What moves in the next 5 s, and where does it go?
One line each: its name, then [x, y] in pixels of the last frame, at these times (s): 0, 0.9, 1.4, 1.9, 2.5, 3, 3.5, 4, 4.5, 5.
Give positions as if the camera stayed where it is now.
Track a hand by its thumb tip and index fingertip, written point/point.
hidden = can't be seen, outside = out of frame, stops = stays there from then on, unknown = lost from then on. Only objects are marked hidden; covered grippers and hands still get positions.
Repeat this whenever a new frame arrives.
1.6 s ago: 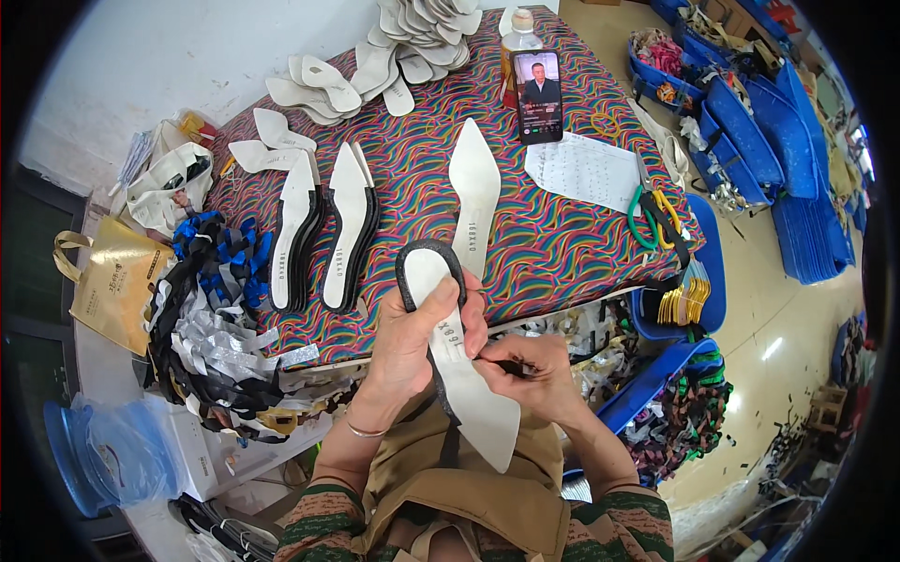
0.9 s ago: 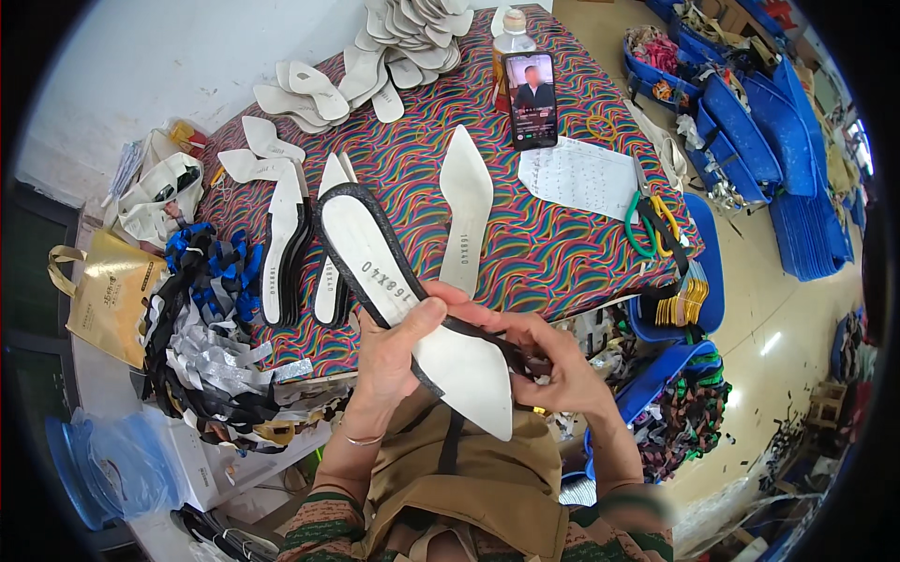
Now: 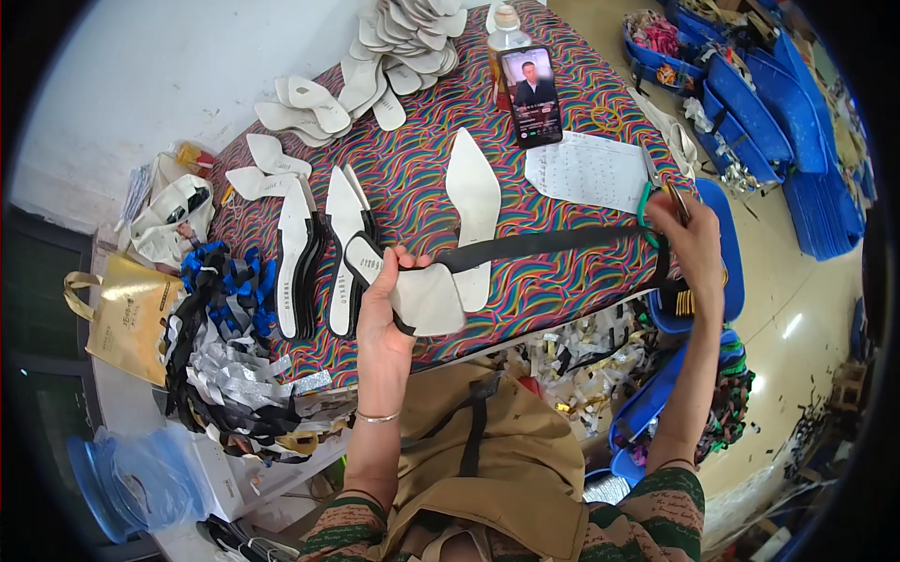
white pointed insole with black edging: [411, 292] [410, 322] [405, 334] [407, 342] [432, 344] [481, 367] [491, 369] [480, 365] [491, 363] [478, 370]
black edging strip: [555, 242] [535, 262] stops
small metal thread snips: [678, 205] [461, 298] [502, 337] [516, 350] [531, 364] hidden hidden hidden [548, 271] hidden
left hand: [386, 252]/[398, 254] [372, 282]/[389, 282] [404, 302]/[418, 299] [424, 326]/[431, 326] [467, 351]/[456, 294] [504, 365]/[504, 354] [515, 376]/[512, 367] [463, 321]/[494, 344] [463, 339]/[521, 341] [481, 358]/[520, 356]
right hand: [650, 214]/[654, 211] [476, 311]/[462, 313] [502, 332]/[490, 319] [496, 357]/[496, 350] [497, 357]/[517, 372] [515, 302]/[521, 321] [503, 293]/[509, 299] [494, 358]/[491, 326] [519, 267]/[524, 285] [509, 286]/[509, 306]

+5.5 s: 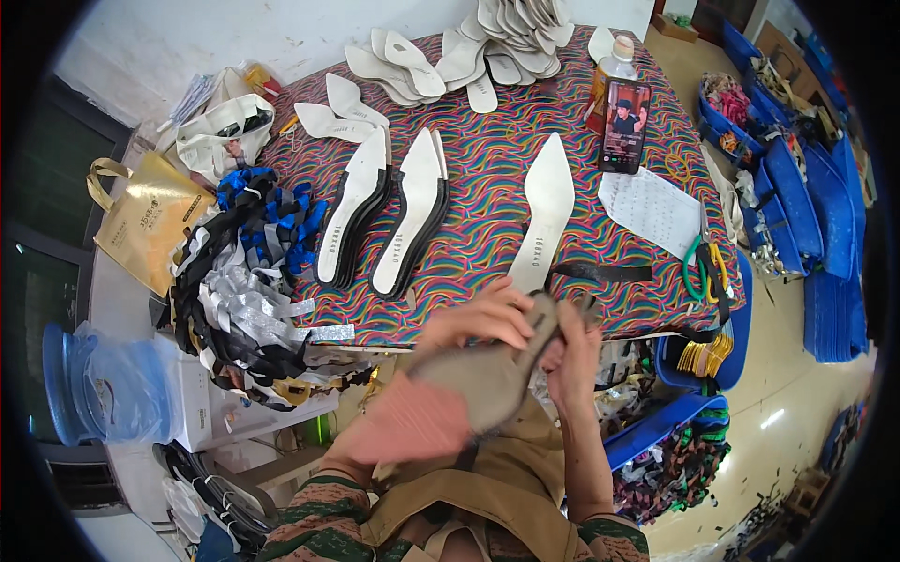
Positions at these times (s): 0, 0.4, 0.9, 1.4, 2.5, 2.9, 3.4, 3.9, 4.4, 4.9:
white pointed insole with black edging: [471, 382] [411, 198] [412, 211] stops
black edging strip: [591, 271] [591, 271] [592, 282] [539, 295] [519, 331] [559, 352] [587, 391] [587, 391] hidden hidden
black edging strip: hidden [456, 403] [456, 403] [456, 403] [456, 403] [456, 403] [456, 403] [438, 408] [514, 395] [482, 400]
left hand: [502, 336]/[519, 309] [400, 225]/[386, 207] [553, 317]/[564, 296] [528, 244]/[540, 232] [477, 220]/[485, 222] [536, 287]/[540, 281] [456, 354]/[460, 353] [411, 417]/[409, 407] [388, 414]/[389, 414] [480, 387]/[494, 387]
right hand: [568, 306]/[558, 318] [607, 283]/[605, 279] [611, 277]/[614, 268] [533, 329]/[531, 310] [559, 436]/[561, 435] [607, 426]/[610, 418] [625, 410]/[627, 407] [467, 404]/[466, 394] [628, 371]/[630, 363] [521, 398]/[517, 364]

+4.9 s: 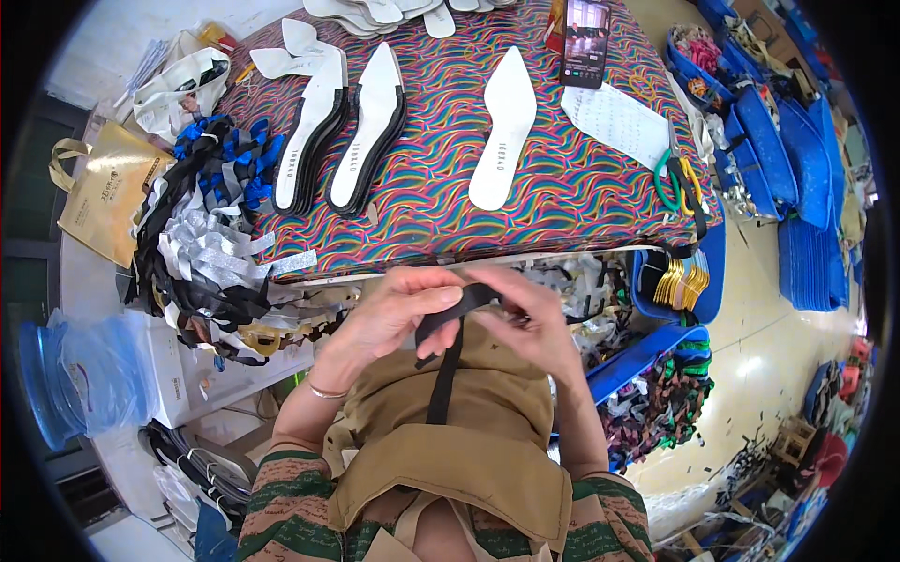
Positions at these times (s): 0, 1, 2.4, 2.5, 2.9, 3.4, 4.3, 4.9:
black edging strip: [457, 305] [483, 275] [593, 236] [589, 244] [558, 262] [560, 265] [559, 252] [562, 251]
small metal thread snips: hidden [504, 312] [655, 231] [650, 236] [591, 279] [586, 282] [577, 287] [597, 280]
small black strip offcut: hidden [498, 220] [607, 213] [590, 213] [561, 239] [580, 237] [567, 236] [567, 231]
left hand: [453, 291]/[469, 293] [474, 271]/[478, 262] [566, 259]/[573, 226] [571, 253]/[573, 234] [543, 256]/[545, 245] [539, 255]/[534, 242] [545, 262]/[552, 244] [557, 270]/[558, 242]
right hand: [499, 309]/[491, 269] [490, 307]/[485, 285] [614, 236]/[615, 219] [603, 235]/[603, 218] [559, 261]/[566, 246] [568, 260]/[574, 261] [556, 268]/[562, 256] [564, 262]/[564, 258]

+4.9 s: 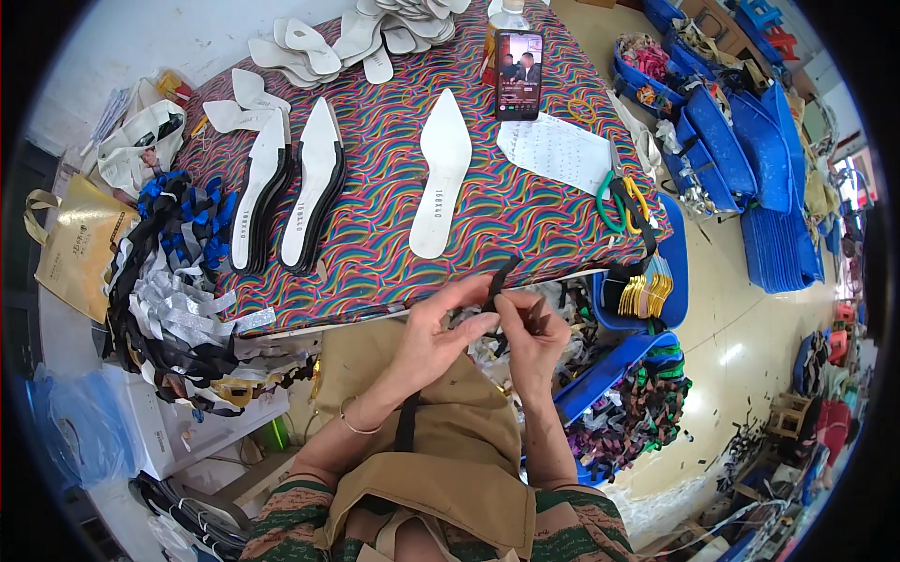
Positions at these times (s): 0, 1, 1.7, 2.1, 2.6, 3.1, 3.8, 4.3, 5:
white pointed insole: [442, 174] [442, 174] [442, 174] [443, 174] [407, 283] [408, 322] [417, 316] [421, 297] [417, 278]
black edging strip: [494, 295] [489, 309] [535, 327] [558, 292] [472, 284] [461, 292] [466, 295] [463, 279] [462, 281]
small metal thread snips: [536, 316] hidden hidden [600, 301] [529, 303] [508, 312] [512, 295] [514, 284] hidden
small black strip offcut: [505, 270] [500, 295] [507, 248] stops
left hand: [494, 312]/[492, 285] [483, 310]/[487, 308] [482, 232]/[479, 209] [450, 169]/[423, 143] [408, 266]/[458, 261] [419, 302]/[425, 290] [434, 301]/[438, 291] [433, 266]/[442, 257] [430, 248]/[445, 234]
right hand: [501, 302]/[500, 299] [509, 316]/[496, 325] [592, 327]/[594, 335] [561, 301]/[559, 286] [486, 296]/[481, 287] [469, 299]/[462, 282] [478, 308]/[471, 288] [474, 291]/[470, 281] [459, 320]/[451, 310]

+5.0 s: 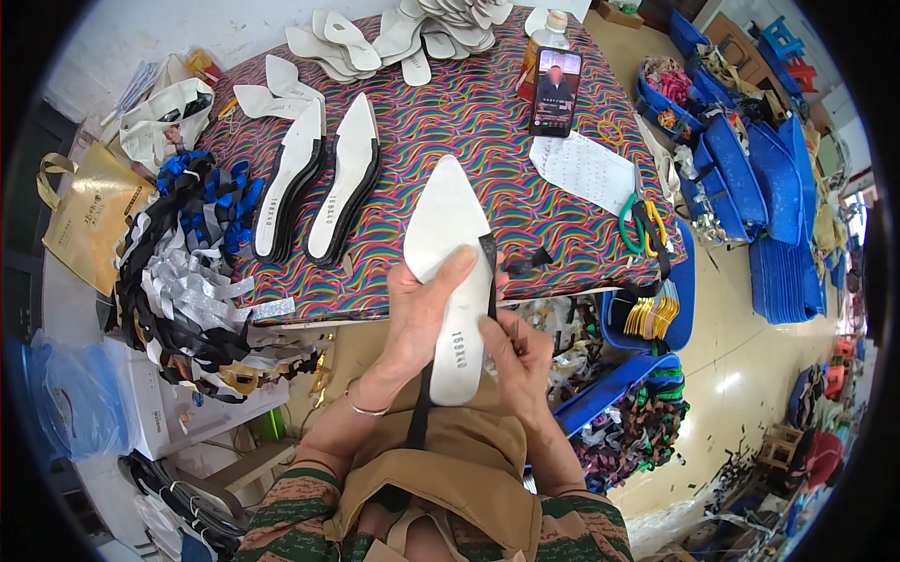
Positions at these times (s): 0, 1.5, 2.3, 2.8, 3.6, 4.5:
white pointed insole: [453, 281] [412, 228] [401, 227] [393, 226] [421, 251] [457, 301]
black edging strip: [492, 288] [465, 273] [454, 273] [453, 284] [475, 296] [485, 325]
small metal thread snips: hidden [521, 314] [506, 317] [514, 335] hidden [522, 314]
left hand: [470, 254]/[482, 242] [441, 235]/[464, 238] [420, 231]/[448, 234] [417, 227]/[438, 224] [451, 264]/[472, 266] [490, 341]/[491, 328]
right hand: [487, 326]/[478, 315] [481, 309]/[488, 290] [475, 322]/[471, 309] [488, 326]/[487, 326] [502, 337]/[498, 308] [490, 296]/[489, 294]

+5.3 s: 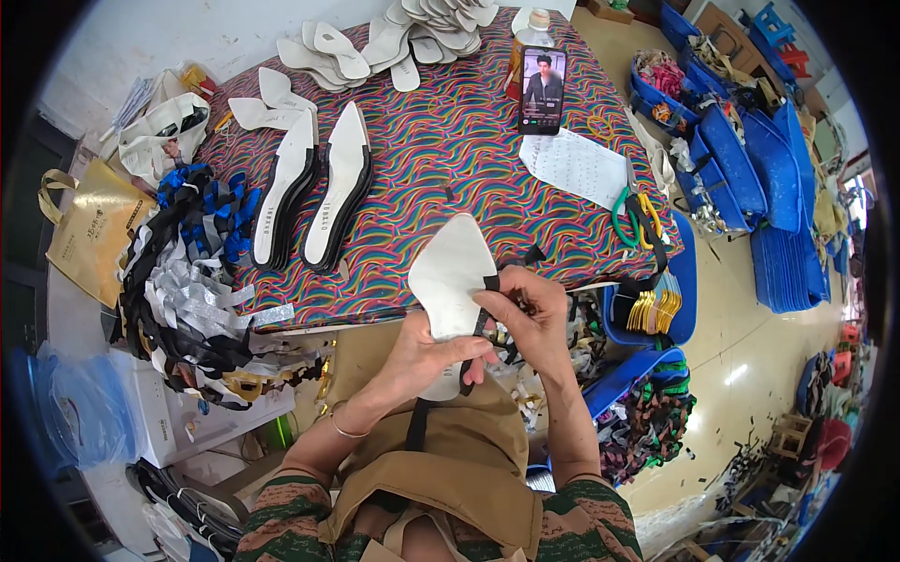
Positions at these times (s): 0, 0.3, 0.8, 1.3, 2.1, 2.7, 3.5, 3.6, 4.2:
white pointed insole: [454, 309] [397, 246] [354, 243] [373, 251] [443, 330] [420, 334] [436, 331] [439, 332] [440, 320]
black edging strip: [482, 323] [444, 287] [446, 321] [457, 306] [473, 322] [485, 329] [443, 305] [445, 309] [457, 294]
small metal thread snips: [523, 302] hidden hidden hidden hidden [566, 296] [503, 344] [505, 348] [495, 336]
left hand: [485, 343]/[490, 334] [450, 272]/[450, 265] [369, 228]/[389, 224] [451, 306]/[450, 277] [455, 351]/[440, 331] [425, 348]/[421, 323] [438, 266]/[465, 264] [439, 268]/[467, 269] [469, 332]/[481, 293]
right hand: [483, 291]/[489, 307] [469, 322]/[469, 286] [468, 368]/[464, 347] [465, 338]/[468, 334] [486, 338]/[476, 315] [530, 316]/[534, 307] [460, 346]/[459, 340] [460, 350]/[458, 342] [464, 329]/[472, 323]

